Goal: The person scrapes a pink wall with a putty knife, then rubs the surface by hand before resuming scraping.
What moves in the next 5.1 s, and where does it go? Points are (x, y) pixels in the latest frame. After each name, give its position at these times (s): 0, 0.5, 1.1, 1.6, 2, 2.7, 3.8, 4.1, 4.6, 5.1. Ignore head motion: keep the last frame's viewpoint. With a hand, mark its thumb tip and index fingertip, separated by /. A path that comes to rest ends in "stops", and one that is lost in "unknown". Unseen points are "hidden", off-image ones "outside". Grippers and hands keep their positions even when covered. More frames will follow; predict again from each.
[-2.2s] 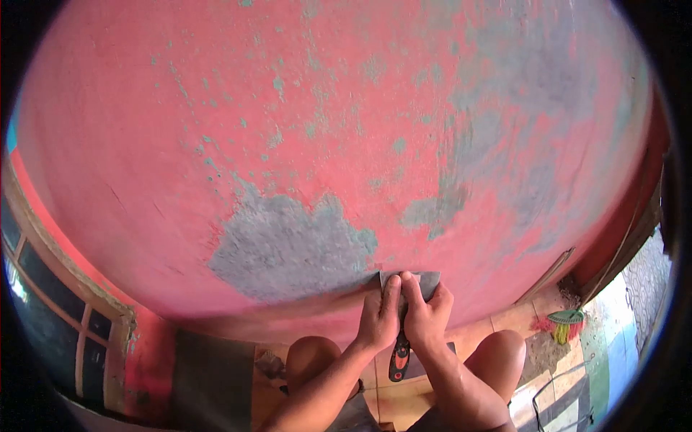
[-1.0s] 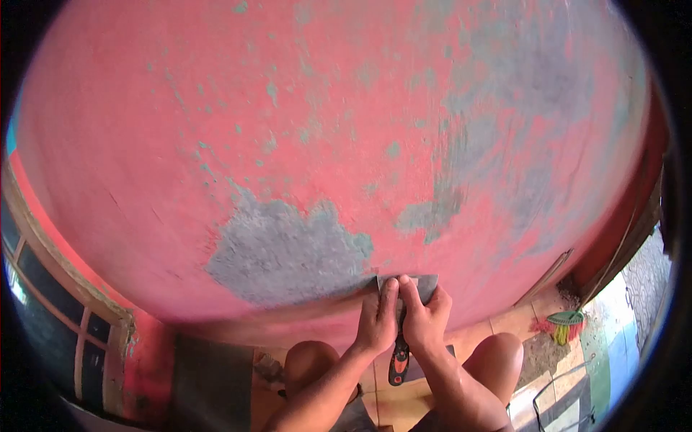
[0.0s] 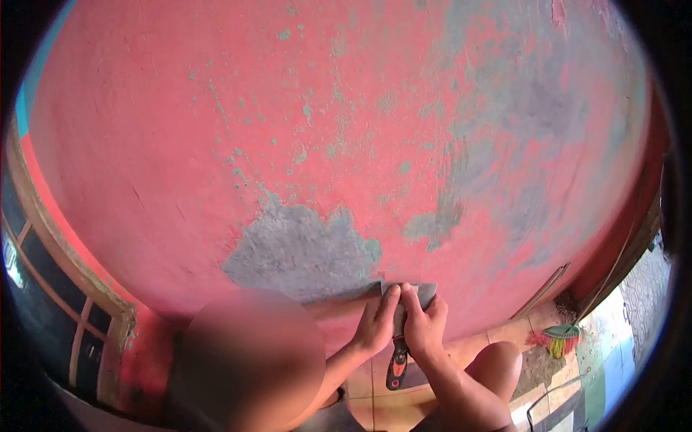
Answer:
right hand: (409, 286)/(404, 295) (400, 287)/(395, 294) (398, 282)/(395, 288) (404, 275)/(399, 282) (403, 279)/(401, 286) (404, 280)/(399, 284) (403, 282)/(398, 290) (401, 279)/(398, 284) stops

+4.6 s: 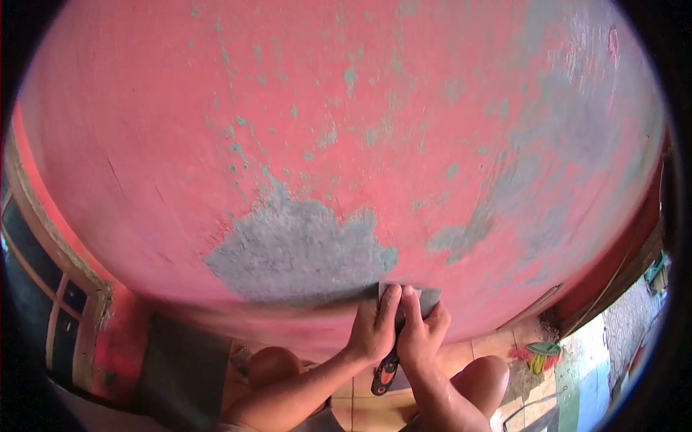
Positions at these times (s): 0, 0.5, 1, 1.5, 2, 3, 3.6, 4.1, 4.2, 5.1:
left hand: (393, 288)/(406, 302) (394, 288)/(410, 299) (398, 289)/(412, 297) (398, 289)/(409, 303) (399, 289)/(410, 301) (403, 287)/(416, 300) (406, 287)/(421, 297) (403, 289)/(416, 296) (401, 291)/(414, 301) (403, 289)/(413, 307)
right hand: (409, 291)/(402, 297) (412, 287)/(405, 294) (412, 289)/(405, 297) (415, 291)/(407, 298) (415, 294)/(408, 303) (420, 292)/(414, 300) (423, 288)/(415, 296) (420, 290)/(413, 295) (418, 297)/(412, 303) (423, 287)/(414, 294)

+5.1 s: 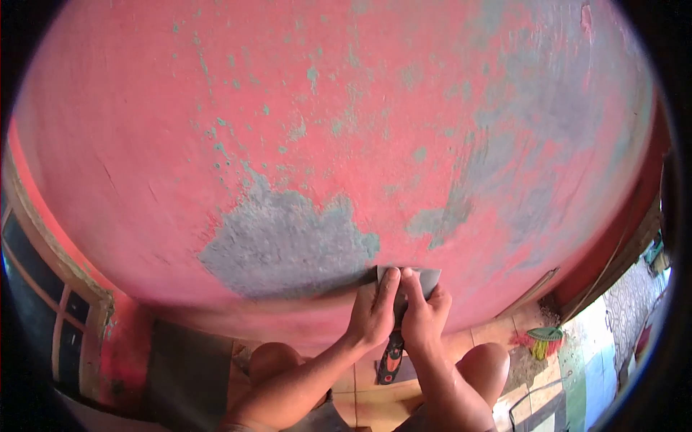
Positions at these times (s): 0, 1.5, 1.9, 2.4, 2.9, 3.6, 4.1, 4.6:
putty knife with black and orange handle: (399, 318) (385, 335) (377, 331) (380, 327) (380, 325) (376, 312) (375, 322) (377, 330)
left hand: (391, 275)/(402, 292) (388, 317)/(390, 321) (369, 293)/(385, 300) (383, 288)/(394, 309) (384, 287)/(391, 302) (380, 275)/(388, 294) (384, 288)/(390, 305) (391, 295)/(395, 311)
right hand: (410, 271)/(402, 279) (384, 337)/(378, 335) (375, 347)/(366, 349) (379, 341)/(372, 344) (377, 339)/(387, 316) (372, 334)/(386, 307) (374, 335)/(369, 329) (377, 340)/(368, 343)

